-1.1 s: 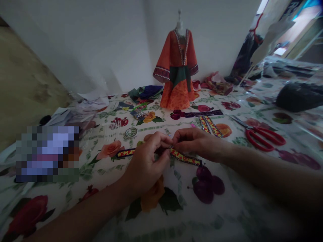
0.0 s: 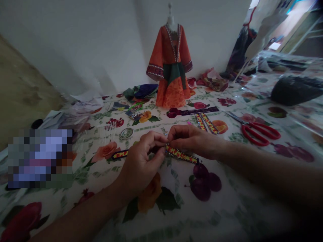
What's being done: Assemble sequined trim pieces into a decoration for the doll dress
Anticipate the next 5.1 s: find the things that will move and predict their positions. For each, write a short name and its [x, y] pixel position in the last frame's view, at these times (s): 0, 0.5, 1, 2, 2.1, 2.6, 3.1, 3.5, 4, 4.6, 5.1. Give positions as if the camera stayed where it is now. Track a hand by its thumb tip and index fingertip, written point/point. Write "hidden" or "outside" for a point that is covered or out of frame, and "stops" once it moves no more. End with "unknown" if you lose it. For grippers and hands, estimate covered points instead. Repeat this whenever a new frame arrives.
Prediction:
right hand: [168, 145]/[172, 144] [168, 149]/[172, 144] [170, 142]/[172, 143] [169, 136]/[173, 141] [169, 136]/[173, 140] [169, 142]/[172, 143] [169, 138]/[170, 140] [169, 140]/[171, 141] [168, 144]/[171, 144] [167, 147]/[170, 146] [170, 149]/[171, 147]

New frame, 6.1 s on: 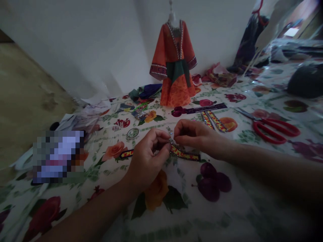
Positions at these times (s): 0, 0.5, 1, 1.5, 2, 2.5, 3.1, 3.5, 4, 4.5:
right hand: [175, 143]/[177, 140] [175, 148]/[176, 146] stops

